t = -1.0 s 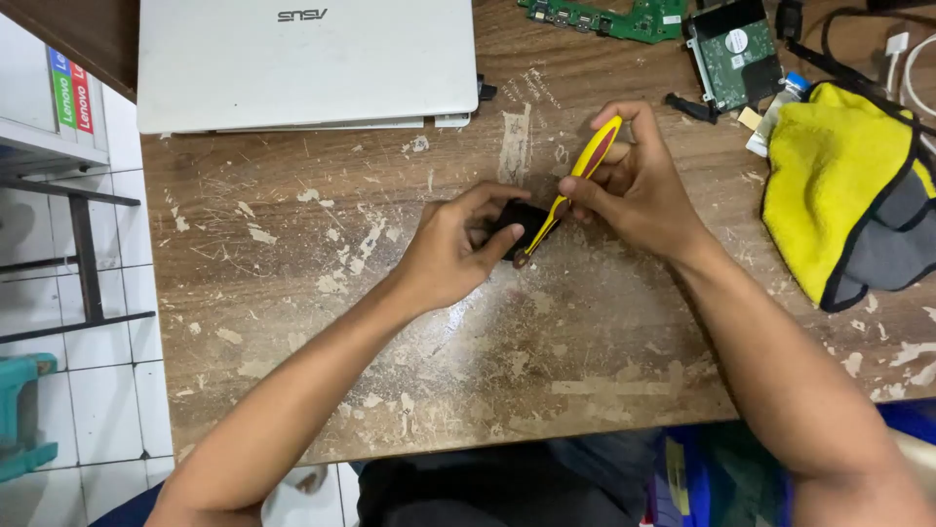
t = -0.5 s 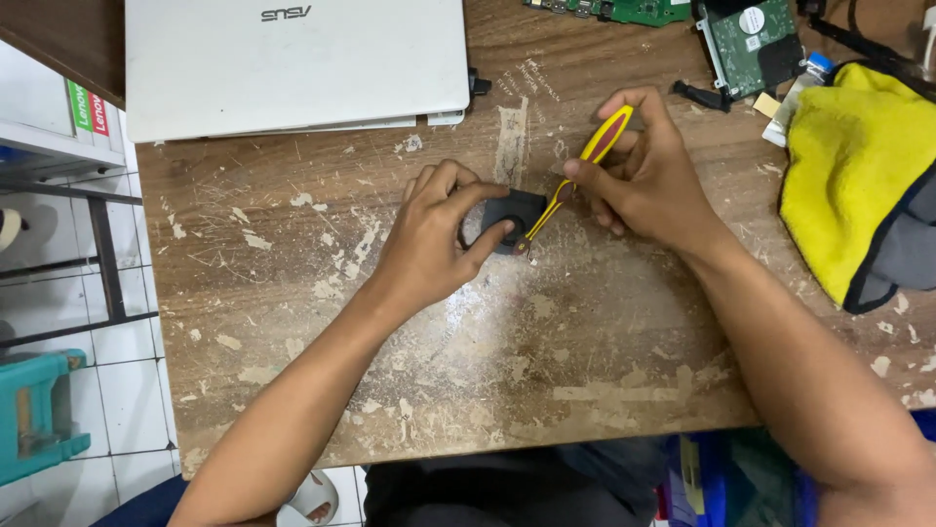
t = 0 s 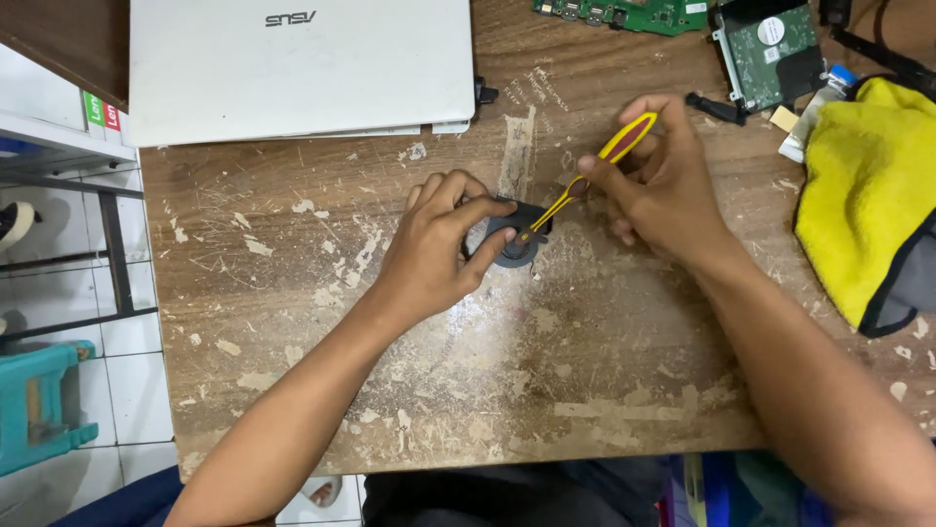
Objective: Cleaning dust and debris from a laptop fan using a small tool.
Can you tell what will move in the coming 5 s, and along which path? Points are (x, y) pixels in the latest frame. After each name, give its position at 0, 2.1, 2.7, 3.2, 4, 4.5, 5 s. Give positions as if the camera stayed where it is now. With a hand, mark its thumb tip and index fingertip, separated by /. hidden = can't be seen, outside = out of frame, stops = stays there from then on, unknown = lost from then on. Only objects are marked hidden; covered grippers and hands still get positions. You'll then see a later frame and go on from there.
yellow and red toothbrush: (586, 177) (584, 185) (592, 170) (588, 205) (566, 234) stops
right hand: (574, 176)/(606, 132) (576, 172)/(611, 142) (582, 157)/(624, 126) (588, 207)/(615, 178) (573, 234)/(553, 235) stops

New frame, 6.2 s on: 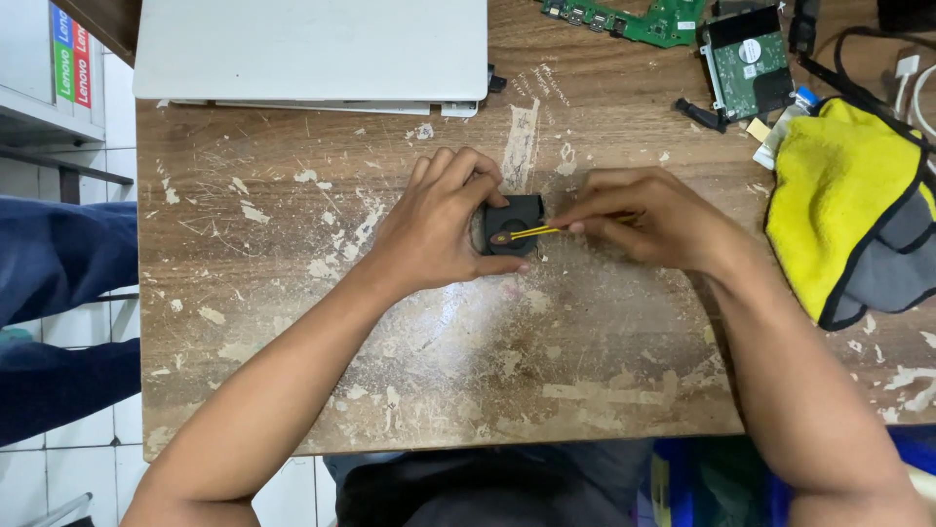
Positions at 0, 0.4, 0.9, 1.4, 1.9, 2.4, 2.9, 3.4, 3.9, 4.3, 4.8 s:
yellow and red toothbrush: (569, 225) (580, 218) (576, 229) (572, 229) (583, 211) (568, 214) (581, 228) (570, 225) (583, 212) (584, 211) (562, 212)
right hand: (579, 225)/(558, 222) (585, 220)/(565, 217) (579, 221)/(563, 221) (576, 224)/(559, 225) (593, 222)/(570, 211) (581, 222)/(556, 208) (590, 233)/(565, 226) (574, 225)/(555, 226) (582, 215)/(563, 211) (579, 212)/(563, 209) (563, 214)/(547, 213)

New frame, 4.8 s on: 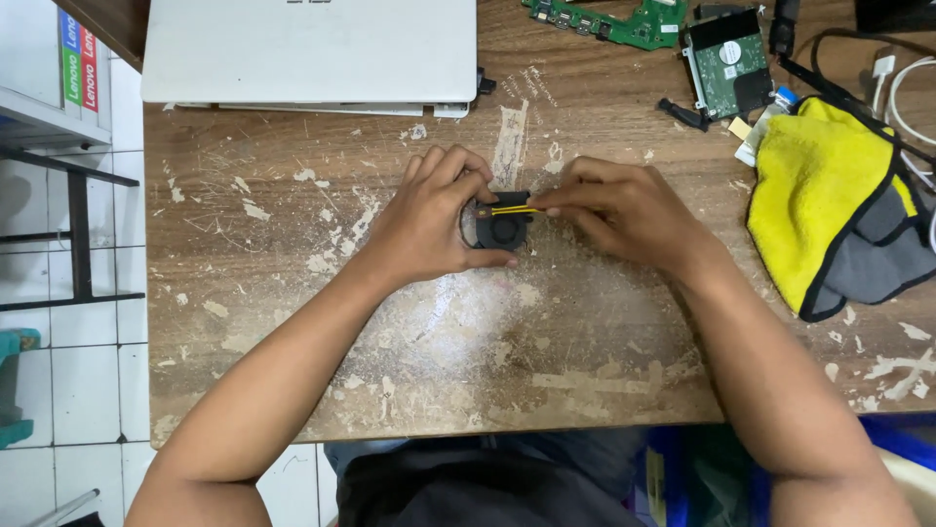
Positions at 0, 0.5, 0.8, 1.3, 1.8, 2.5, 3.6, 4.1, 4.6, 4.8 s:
yellow and red toothbrush: (550, 208) (552, 211) (552, 209) (550, 216) (554, 209) (575, 222) (546, 214) stops
left hand: (507, 266)/(486, 207) (509, 265)/(486, 207) (509, 265)/(486, 207) (510, 264)/(484, 206) (511, 264)/(484, 206) (510, 265)/(487, 206) (514, 260)/(497, 221) (502, 248)/(490, 221) (501, 248)/(491, 220) (505, 264)/(495, 219)
right hand: (550, 211)/(535, 209) (554, 213)/(537, 211) (554, 211)/(534, 210) (554, 214)/(535, 213) (554, 212)/(539, 209) (575, 222)/(560, 219) (545, 224)/(541, 209) unknown

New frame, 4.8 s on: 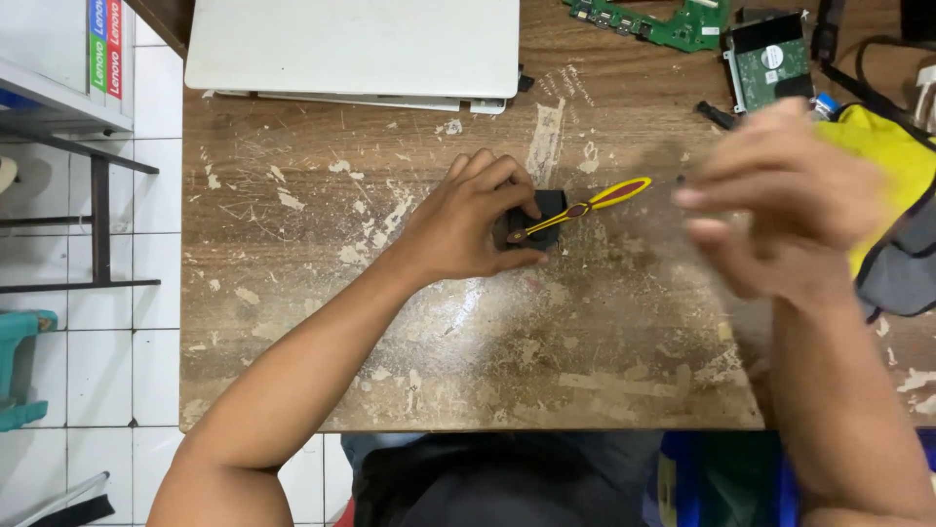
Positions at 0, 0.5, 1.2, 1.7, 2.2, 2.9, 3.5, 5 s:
yellow and red toothbrush: (581, 209) (586, 205) (593, 215) (599, 200) (593, 211) (601, 203) (608, 205) (598, 215)
left hand: (538, 263)/(531, 218) (540, 265)/(533, 210) (532, 276)/(541, 199) (538, 276)/(544, 204) (535, 270)/(547, 211) (520, 265)/(553, 199) (525, 269)/(545, 208) (529, 270)/(544, 208)
right hand: (709, 240)/(703, 233) (576, 212)/(570, 205) (580, 216)/(587, 217) (585, 203)/(597, 206) (584, 210)/(598, 211) (593, 210)/(612, 212) (599, 213)/(611, 216) (590, 219)/(599, 220)

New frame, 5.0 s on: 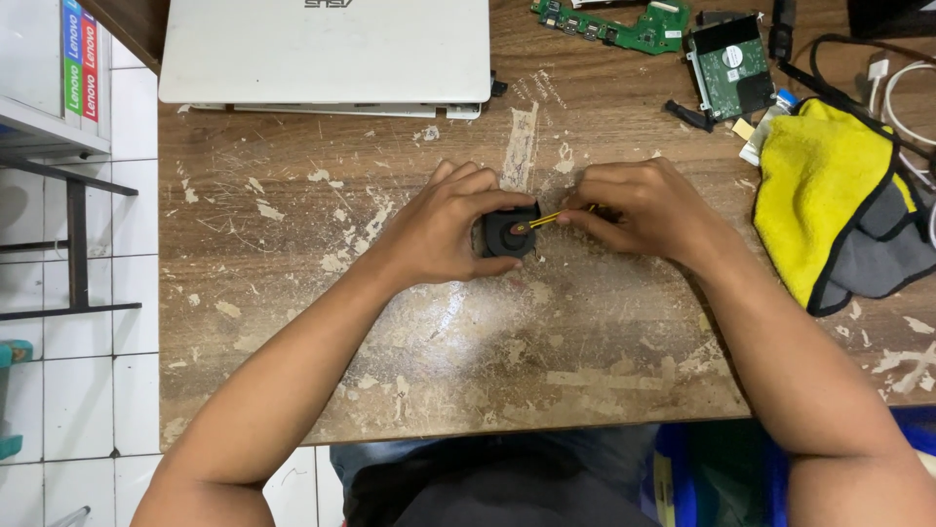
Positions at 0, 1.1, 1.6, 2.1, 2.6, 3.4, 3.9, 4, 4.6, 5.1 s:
yellow and red toothbrush: (576, 212) (578, 216) (578, 216) (575, 216) (572, 210) (559, 226) (561, 214) (562, 214) (567, 214) (570, 212)
right hand: (569, 217)/(577, 217) (566, 219)/(576, 218) (566, 219)/(574, 219) (567, 219)/(576, 218) (560, 212)/(571, 212) (541, 230)/(555, 231) (547, 217)/(557, 219) (549, 217)/(559, 219) (554, 218)/(566, 217) (557, 216)/(569, 215)

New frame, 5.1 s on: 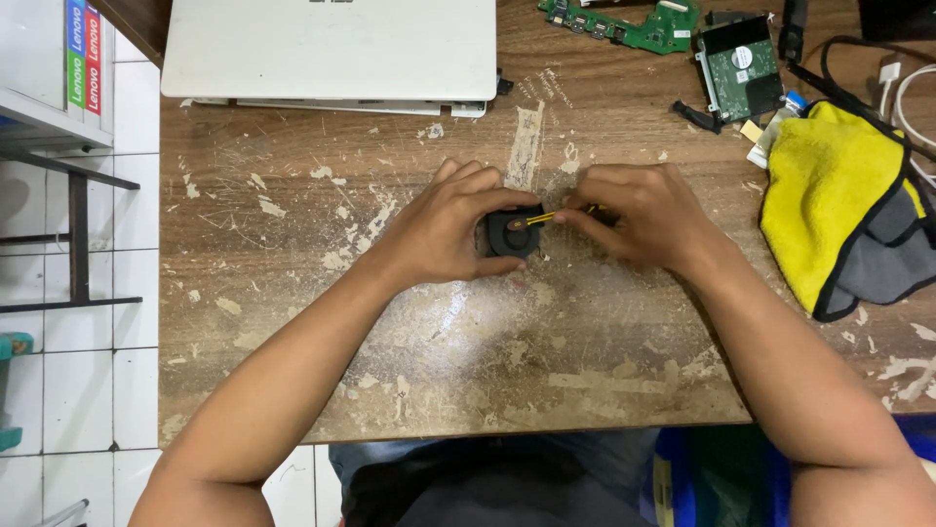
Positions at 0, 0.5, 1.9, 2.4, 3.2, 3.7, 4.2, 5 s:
yellow and red toothbrush: (575, 212) (574, 216) (564, 216) (569, 210) (581, 205) (594, 204) (593, 215) (591, 211)
right hand: (561, 216)/(573, 215) (561, 222)/(574, 222) (550, 222)/(561, 224) (557, 216)/(568, 216) (568, 212)/(579, 211) (587, 210)/(601, 209) (586, 218)/(600, 219) (579, 215)/(591, 217)

